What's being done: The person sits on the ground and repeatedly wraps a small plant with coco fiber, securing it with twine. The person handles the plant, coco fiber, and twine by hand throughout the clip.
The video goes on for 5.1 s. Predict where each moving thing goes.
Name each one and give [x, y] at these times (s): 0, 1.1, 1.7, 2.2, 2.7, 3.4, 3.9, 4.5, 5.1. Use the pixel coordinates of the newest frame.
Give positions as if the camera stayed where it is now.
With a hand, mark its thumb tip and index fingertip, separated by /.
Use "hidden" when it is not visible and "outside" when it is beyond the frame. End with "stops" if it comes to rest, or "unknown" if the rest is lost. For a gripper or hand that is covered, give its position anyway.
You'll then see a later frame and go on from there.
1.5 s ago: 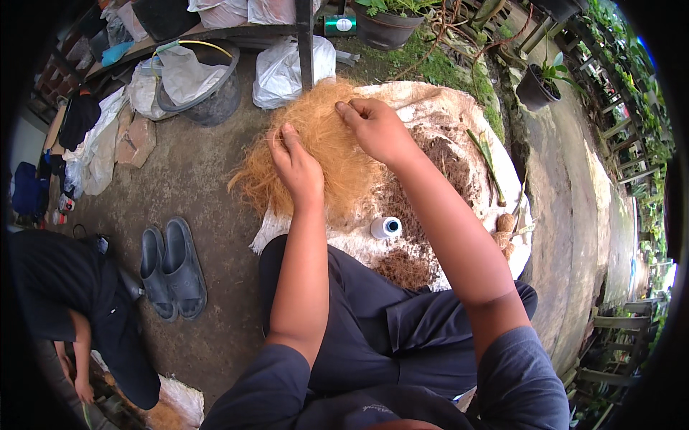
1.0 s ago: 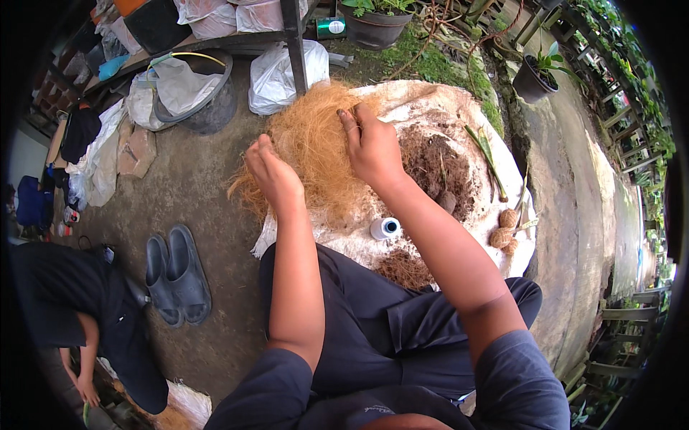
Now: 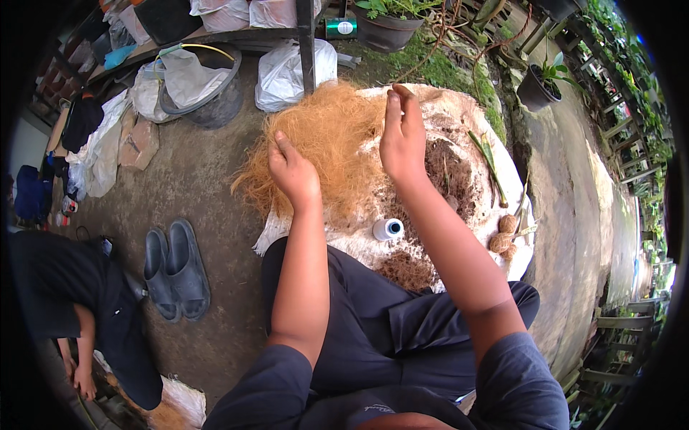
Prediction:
handful of golden coco fiber: [321, 134] [329, 131] [328, 131] [318, 124] [243, 144] [249, 146] [269, 135] [312, 137] [320, 125]
small tuft of coco fiber: hidden hidden hidden hidden hidden [392, 37] [371, 58] [334, 117] hidden
left hand: [279, 132]/[295, 137] [327, 128]/[319, 124] [312, 126]/[319, 138] [327, 140]/[317, 127] [224, 152]/[232, 132] [231, 145]/[238, 134] [263, 132]/[266, 127] [314, 156]/[320, 136] [342, 150]/[334, 137]
right hand: [388, 96]/[389, 90] [346, 128]/[353, 137] [351, 123]/[355, 135] [348, 101]/[346, 112] [359, 145]/[355, 127] [400, 28]/[389, 27] [376, 57]/[370, 55] [327, 129]/[339, 121] [329, 113]/[351, 102]

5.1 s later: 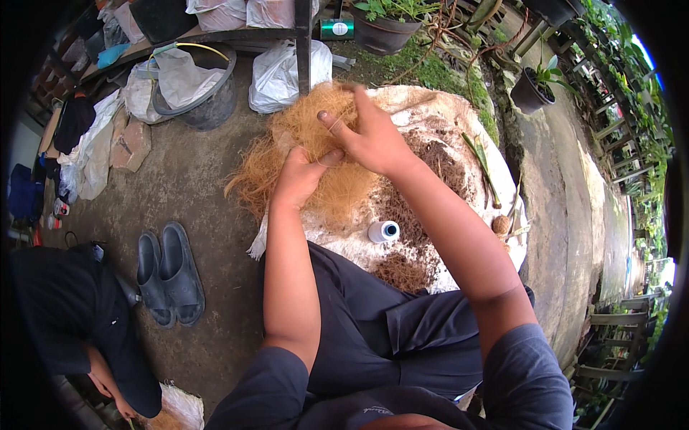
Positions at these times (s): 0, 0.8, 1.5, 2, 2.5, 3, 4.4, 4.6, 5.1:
handful of golden coco fiber: [318, 127] [323, 125] [319, 128] [315, 144] [335, 142] [321, 151] [331, 142] [336, 139] [324, 146]
seedling with soil root ball: [444, 204] [444, 204] [444, 204] [444, 204] [441, 204] [442, 199] [347, 166] [352, 165] [354, 158]
left hand: [340, 152]/[331, 139] [314, 127]/[310, 129] [277, 129]/[282, 135] [297, 145]/[303, 136] [308, 145]/[311, 129] [299, 160]/[299, 142] [345, 174]/[334, 142] [352, 176]/[335, 140] [303, 171]/[293, 150]
right hand: [329, 115]/[350, 104] [341, 130]/[354, 138] [365, 117]/[369, 100] [358, 188]/[355, 151] [447, 200]/[454, 199] [434, 199]/[453, 192] [347, 170]/[361, 141] [347, 159]/[360, 141] [363, 137]/[358, 146]

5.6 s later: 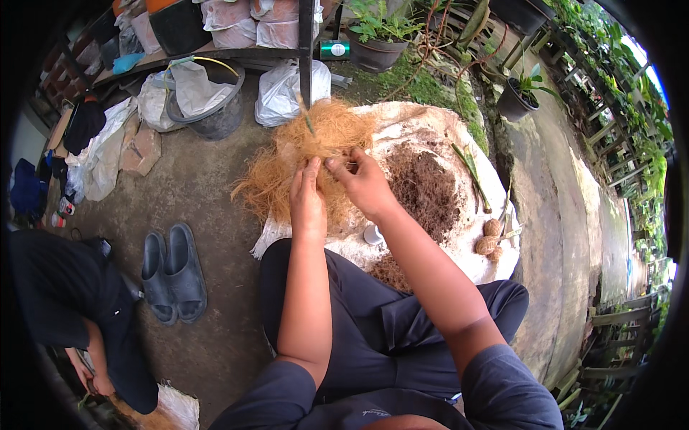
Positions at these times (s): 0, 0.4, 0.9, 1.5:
seedling with soil root ball: [326, 168] [297, 176] [306, 174] [324, 169]
left hand: [310, 161]/[314, 152] [280, 163]/[288, 157] [320, 165]/[312, 156] [334, 174]/[326, 159]
right hand: [329, 162]/[335, 160] [364, 159]/[372, 151] [353, 159]/[357, 159] [354, 166]/[356, 158]

